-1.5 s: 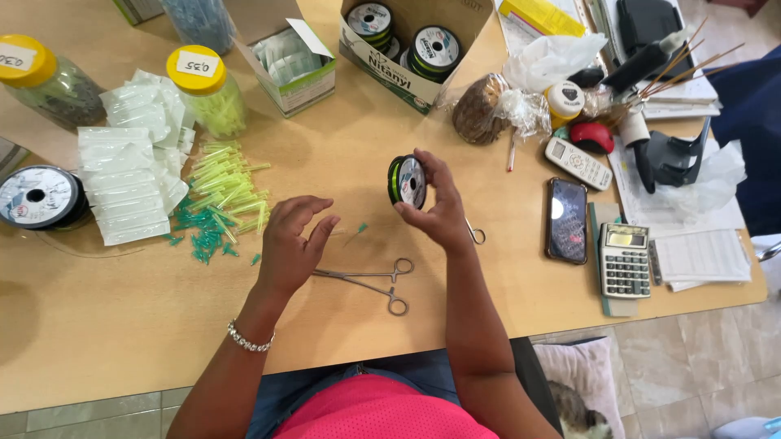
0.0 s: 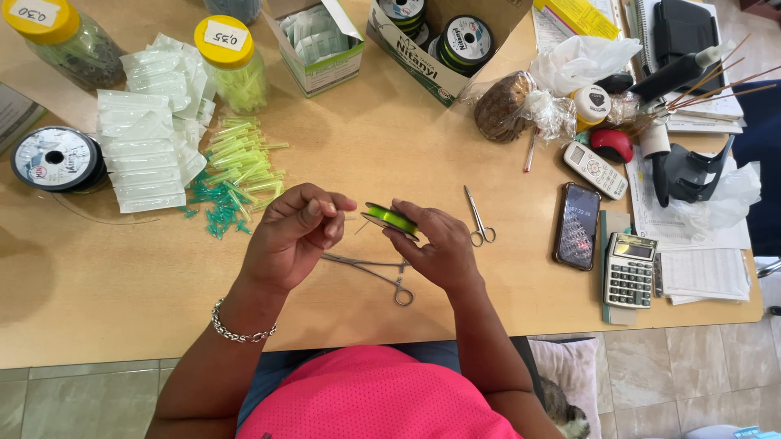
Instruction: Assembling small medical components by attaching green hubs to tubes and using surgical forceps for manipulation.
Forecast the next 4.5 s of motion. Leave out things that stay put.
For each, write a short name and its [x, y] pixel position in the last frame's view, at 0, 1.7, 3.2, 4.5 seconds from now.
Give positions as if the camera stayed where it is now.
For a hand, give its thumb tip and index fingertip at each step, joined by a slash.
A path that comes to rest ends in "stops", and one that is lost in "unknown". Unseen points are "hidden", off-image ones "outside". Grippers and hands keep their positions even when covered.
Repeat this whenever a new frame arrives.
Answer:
small black spool of green nylon line: [390, 221] [422, 272] [435, 186] [435, 186]
left hand: [321, 200]/[333, 212] [9, 139]/[23, 130] [403, 167]/[403, 171] [402, 162]/[406, 164]
right hand: [389, 229]/[397, 200] [405, 243]/[405, 249] [478, 237]/[488, 228] [443, 230]/[450, 220]

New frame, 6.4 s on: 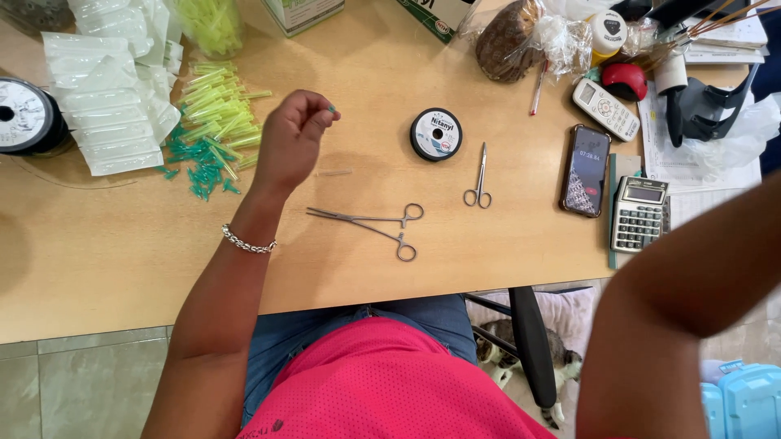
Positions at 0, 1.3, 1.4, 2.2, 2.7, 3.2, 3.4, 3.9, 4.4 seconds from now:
needle with green hub: [332, 111] [320, 125] [322, 128] [322, 127] [324, 129] [315, 124] [319, 126] [305, 121] [327, 132]
left hand: [330, 114]/[333, 111] [315, 123]/[312, 115] [318, 125]/[315, 117] [317, 125]/[314, 117] [318, 127]/[314, 119] [308, 121]/[303, 113] [314, 123]/[303, 109] [296, 116]/[284, 102] [318, 126]/[306, 109]
right hand: [746, 32]/[743, 28] [359, 150]/[360, 151] [358, 151]/[359, 153] [355, 150]/[357, 153] [344, 158]/[362, 133] [353, 151]/[354, 147] [348, 155]/[358, 137] [348, 157]/[355, 143] [341, 159]/[349, 148]

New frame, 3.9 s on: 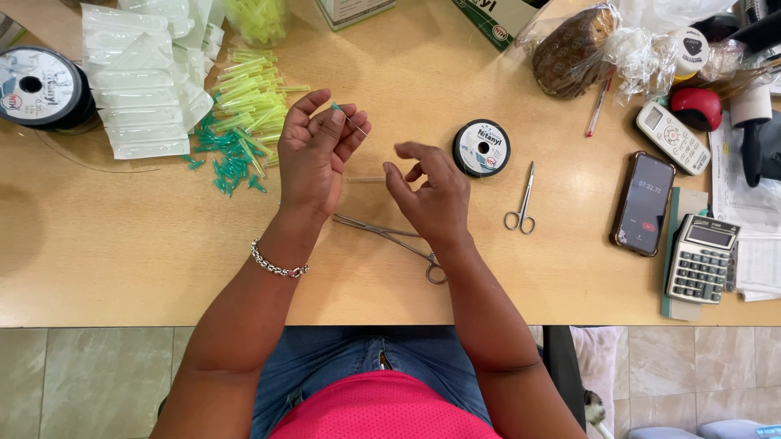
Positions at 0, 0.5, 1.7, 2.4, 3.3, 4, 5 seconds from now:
needle with green hub: [347, 118] [369, 133] [403, 175] stops
left hand: [337, 113]/[326, 96] [360, 126]/[348, 106] [402, 171]/[404, 161] stops
right hand: [389, 163]/[398, 148] [382, 163]/[392, 152] [596, 129]/[595, 132] [542, 117]/[540, 121] [415, 152]/[420, 139] [415, 152]/[421, 152] [414, 152]/[415, 151]

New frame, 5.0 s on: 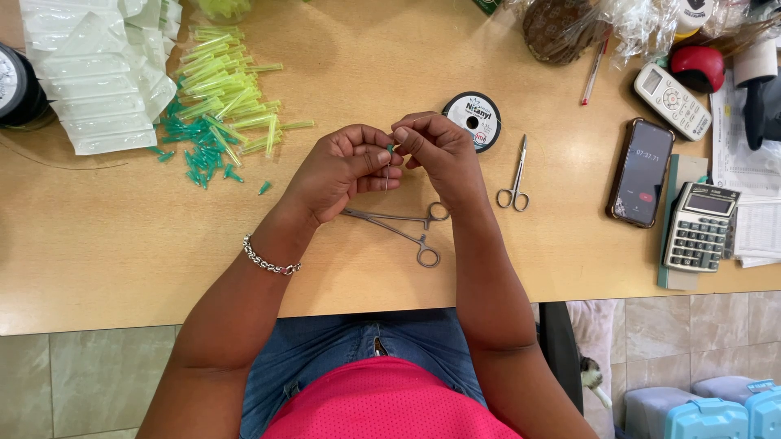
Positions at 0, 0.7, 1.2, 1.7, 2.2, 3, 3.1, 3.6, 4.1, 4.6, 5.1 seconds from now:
needle with green hub: [389, 160] [353, 118] [341, 107] [338, 96] [355, 103] [371, 110] stops
long steel surgical forceps: [395, 226] [395, 226] [384, 222] [403, 226] [373, 195] [377, 179] stops
left hand: [389, 155]/[391, 145] [354, 120]/[354, 101] [331, 101]/[330, 90] [324, 95]/[319, 88] [338, 103]/[334, 96] [356, 118]/[358, 106] [356, 118]/[359, 109] [358, 119]/[361, 121] stops
right hand: [398, 131]/[399, 130] [389, 151]/[389, 135] [433, 258]/[423, 218] [432, 265]/[440, 236] [355, 273]/[359, 242] [357, 236]/[372, 230] [357, 237]/[372, 232] [357, 243]/[377, 236] [359, 244]/[378, 235] [361, 240]/[379, 236] [361, 238]/[379, 236]

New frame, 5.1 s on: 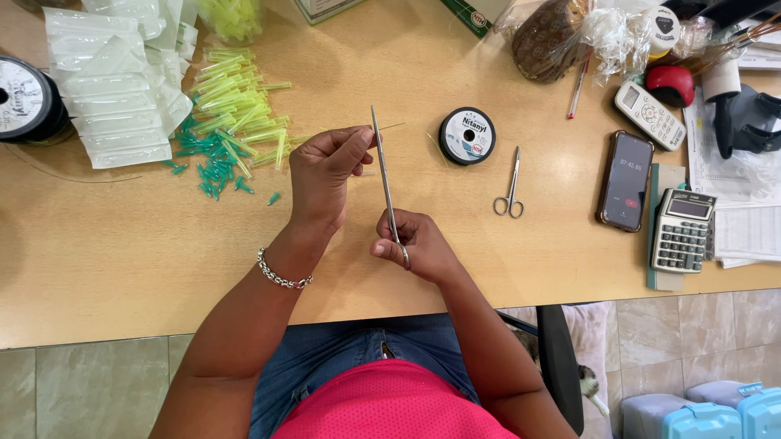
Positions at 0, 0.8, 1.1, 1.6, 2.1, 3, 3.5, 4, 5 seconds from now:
needle with green hub: [379, 129] [380, 130] [380, 131] [379, 133] [380, 144] [359, 112] [414, 174] [337, 119] [364, 175]
long steel surgical forceps: [388, 190] [388, 191] [388, 191] [388, 190] [392, 200] [377, 239] stops
left hand: [371, 133]/[369, 138] [370, 134]/[368, 141] [371, 133]/[371, 141] [370, 137]/[364, 148] [373, 142]/[371, 150] [343, 115]/[355, 117] [405, 166]/[408, 175] [325, 121]/[334, 122] [362, 181]/[363, 182]
right hand: [369, 246]/[385, 244] [368, 246]/[385, 244] [373, 248]/[386, 246] [370, 253]/[386, 250] [381, 271]/[392, 265] [415, 267]/[407, 227] [421, 178]/[426, 173] [676, 186]/[676, 193] [371, 172]/[383, 170]

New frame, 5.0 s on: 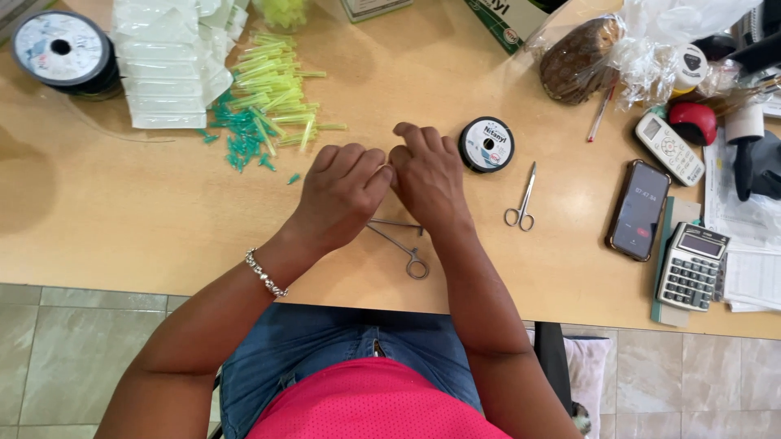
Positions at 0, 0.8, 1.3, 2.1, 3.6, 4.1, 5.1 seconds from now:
needle with green hub: [384, 165] [379, 148] [375, 138] [397, 165] stops
left hand: [381, 171]/[382, 172] [389, 164]/[380, 168] [376, 146]/[374, 139] [397, 175]/[397, 167] stops
right hand: [390, 167]/[402, 166] [404, 161]/[413, 168] [382, 167]/[384, 158] [402, 149]/[403, 154] stops

